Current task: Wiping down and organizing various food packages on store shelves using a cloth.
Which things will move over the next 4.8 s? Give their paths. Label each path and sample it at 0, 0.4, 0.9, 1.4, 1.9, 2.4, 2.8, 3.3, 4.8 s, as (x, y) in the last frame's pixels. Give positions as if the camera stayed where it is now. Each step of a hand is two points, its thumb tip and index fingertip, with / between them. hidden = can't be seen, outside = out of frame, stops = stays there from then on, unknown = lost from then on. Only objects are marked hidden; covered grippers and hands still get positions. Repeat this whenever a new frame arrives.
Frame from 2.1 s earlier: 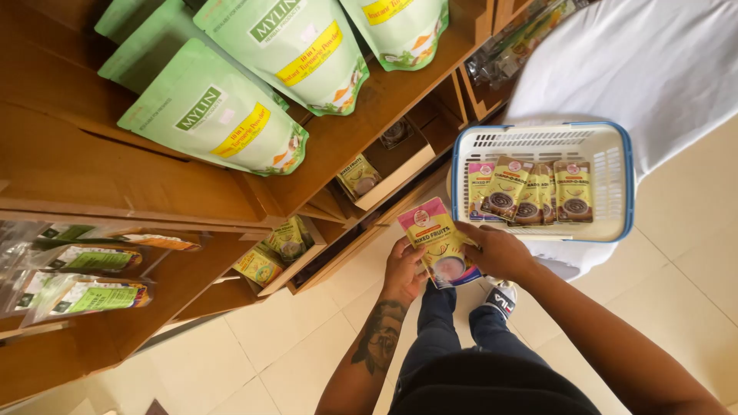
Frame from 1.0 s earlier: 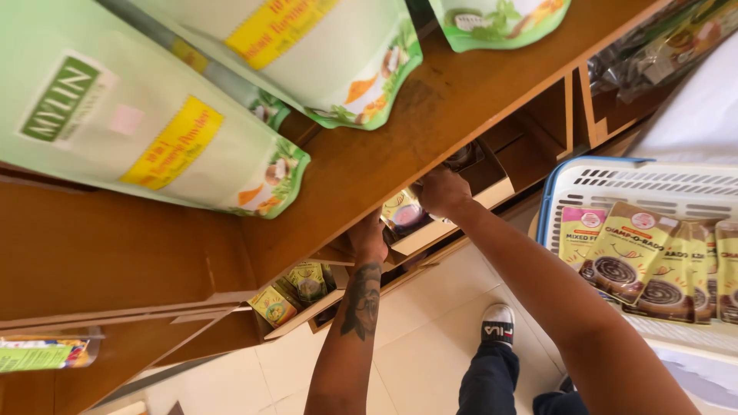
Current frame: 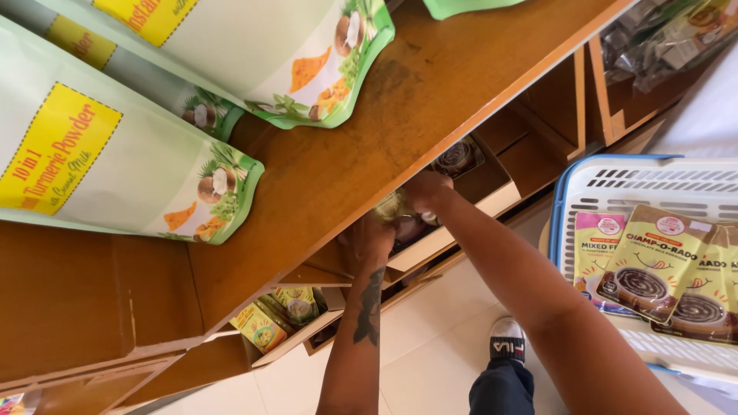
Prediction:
pink and yellow Mixed Fruits packet: (398, 212) (400, 204) (452, 200) stops
pink and yellow Mixed Fruits packet: (595, 256) (595, 256) (595, 256) (595, 256) (593, 234) (709, 269) outside outside outside
yellow patterned cloth: (428, 216) (462, 225) (538, 247) (630, 299) (625, 287) (712, 344) outside outside outside
left hand: (386, 223)/(380, 217) (406, 225)/(371, 202) (510, 280)/(524, 232) (575, 277)/(563, 256) (574, 251)/(561, 250) (633, 262)/(616, 251) outside outside outside
right hand: (409, 201)/(414, 194) (420, 188)/(424, 174) (531, 245)/(540, 220) (629, 292)/(644, 276) (626, 281)/(636, 268) outside/(720, 319) outside outside outside

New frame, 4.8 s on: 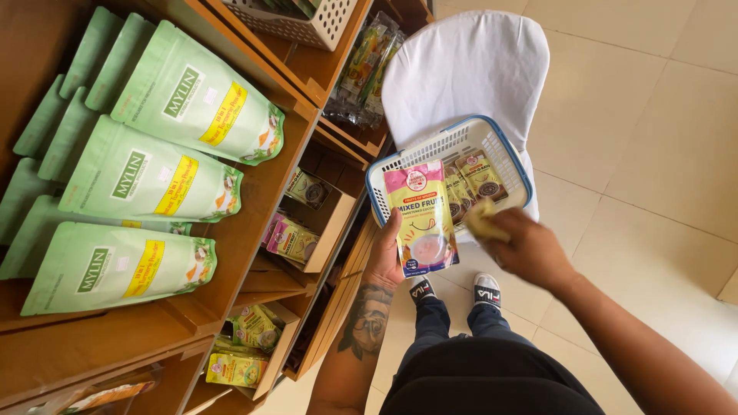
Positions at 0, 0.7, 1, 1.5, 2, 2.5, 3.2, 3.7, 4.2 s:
pink and yellow Mixed Fruits packet: (421, 218) (428, 226) (424, 238) (412, 233) (415, 239) (402, 258) (296, 258) (281, 266) (300, 272)
yellow patterned cloth: (484, 221) (418, 259) (447, 223) (428, 236) (445, 252) (453, 277) (348, 255) hidden hidden
left hand: (389, 211)/(413, 204) (399, 203)/(443, 191) (392, 208)/(434, 192) (387, 207)/(426, 182) (416, 215)/(402, 198) (393, 255)/(387, 244) (296, 266)/(279, 262) (278, 272)/(274, 276) (304, 282)/(299, 282)
right hand: (490, 248)/(487, 223) (430, 273)/(412, 249) (448, 239)/(441, 212) (433, 253)/(420, 228) (432, 267)/(430, 242) (427, 265)/(431, 256) (322, 247)/(321, 245) (290, 251)/(290, 252) (306, 257)/(307, 253)

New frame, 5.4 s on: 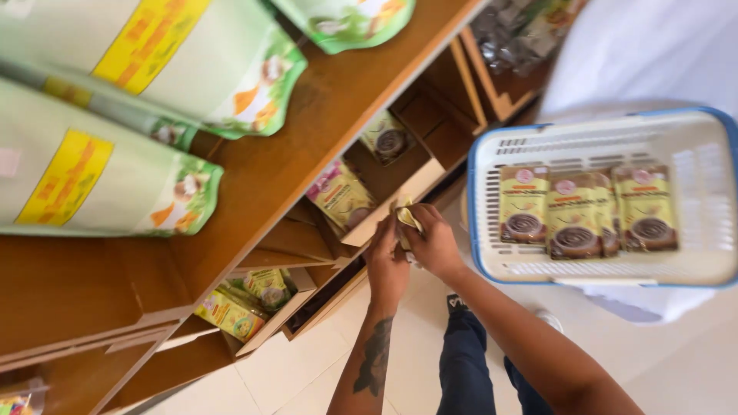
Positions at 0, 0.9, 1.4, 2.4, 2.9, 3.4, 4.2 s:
brown and yellow Champ-O-Rado packet: (524, 204) (506, 209) (515, 228) outside outside outside outside
yellow patterned cloth: (407, 226) (576, 251) (594, 278) outside outside outside outside
left hand: (403, 246)/(399, 211) (514, 241)/(479, 215) (510, 242)/(497, 227) outside outside outside outside
right hand: (402, 229)/(404, 214) (565, 257)/(572, 245) (602, 261)/(601, 255) outside outside outside outside

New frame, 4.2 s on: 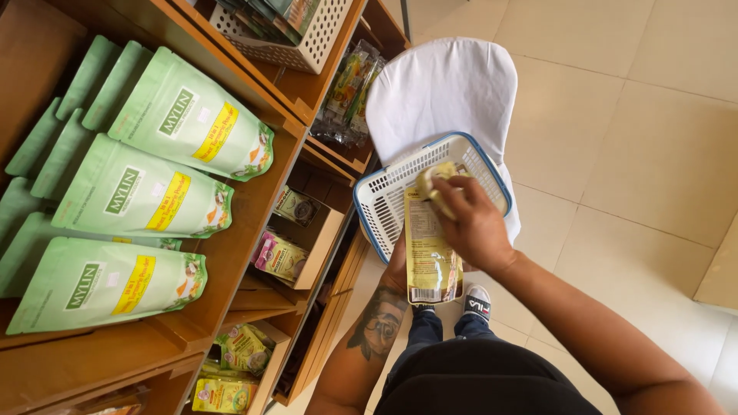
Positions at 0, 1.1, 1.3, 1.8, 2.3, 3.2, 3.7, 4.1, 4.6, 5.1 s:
brown and yellow Champ-O-Rado packet: (432, 246) (384, 248) (366, 253) (313, 250) (287, 247) (292, 249) (297, 235) stops
yellow patterned cloth: (439, 184) (434, 264) (410, 261) (332, 228) (313, 233) (303, 237) (360, 253) (404, 241) (419, 238) (423, 243)
left hand: (397, 211)/(432, 194) (381, 263)/(371, 250) (363, 269)/(351, 256) (309, 266)/(300, 258) (286, 260)/(279, 259) (288, 261)/(277, 266) (342, 255)/(330, 246) (400, 243)/(395, 235) (410, 237)/(400, 231) (408, 236)/(401, 237)
right hand: (436, 204)/(434, 181) (414, 266)/(424, 247) (395, 269)/(394, 242) (336, 243)/(328, 238) (305, 238)/(303, 235) (304, 248)/(299, 241) (356, 255)/(354, 248) (399, 245)/(398, 238) (417, 237)/(424, 219) (417, 242)/(427, 229)

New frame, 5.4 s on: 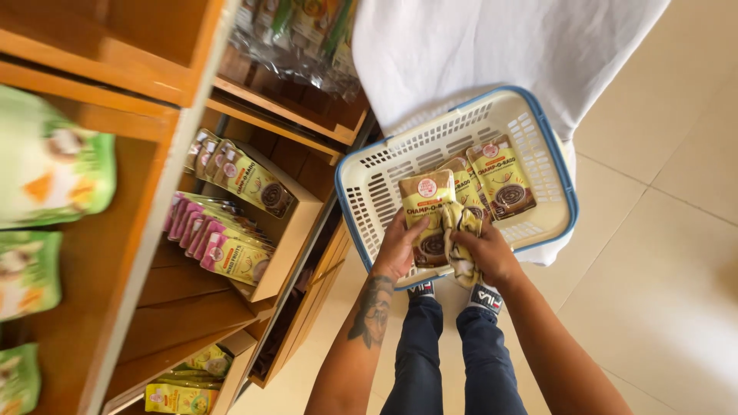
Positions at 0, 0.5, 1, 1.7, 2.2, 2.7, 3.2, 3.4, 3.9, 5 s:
brown and yellow Champ-O-Rado packet: (430, 218) (447, 361) outside hidden hidden hidden hidden hidden hidden hidden
yellow patterned cloth: (464, 240) (558, 335) outside outside hidden hidden outside outside outside hidden
left hand: (430, 217)/(426, 206) (418, 308)/(431, 273) (447, 361)/(553, 343) outside outside/(628, 410) outside outside/(574, 378) outside/(524, 340) outside/(512, 331) outside
right hand: (452, 237)/(455, 235) (569, 332)/(545, 302) outside outside unknown

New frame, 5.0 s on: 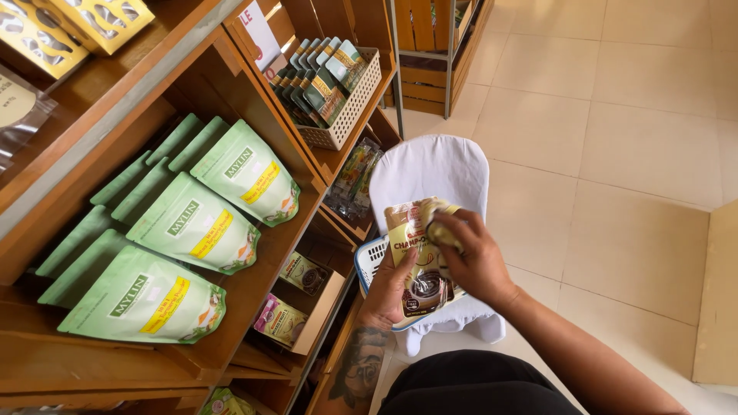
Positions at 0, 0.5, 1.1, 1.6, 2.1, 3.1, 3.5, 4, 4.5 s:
brown and yellow Champ-O-Rado packet: (416, 257) (420, 257) (398, 239) (409, 254) (415, 268) (407, 272) (375, 291) (316, 299) (301, 298)
yellow patterned cloth: (441, 224) (465, 264) (449, 270) (432, 232) (423, 236) (457, 298) (412, 293) (346, 291) (317, 284)
left hand: (416, 249)/(418, 236) (413, 249)/(412, 246) (392, 228)/(368, 221) (363, 237)/(409, 225) (374, 242)/(421, 241) (394, 279)/(385, 270) (369, 300)/(360, 295) (311, 310)/(307, 308) (290, 306)/(284, 307)
right hand: (440, 243)/(434, 217) (442, 249)/(450, 243) (429, 276)/(431, 252) (435, 256)/(428, 226) (424, 251)/(416, 223) (435, 295)/(442, 279) (394, 292)/(398, 286) (336, 293)/(331, 279) (308, 288)/(305, 276)

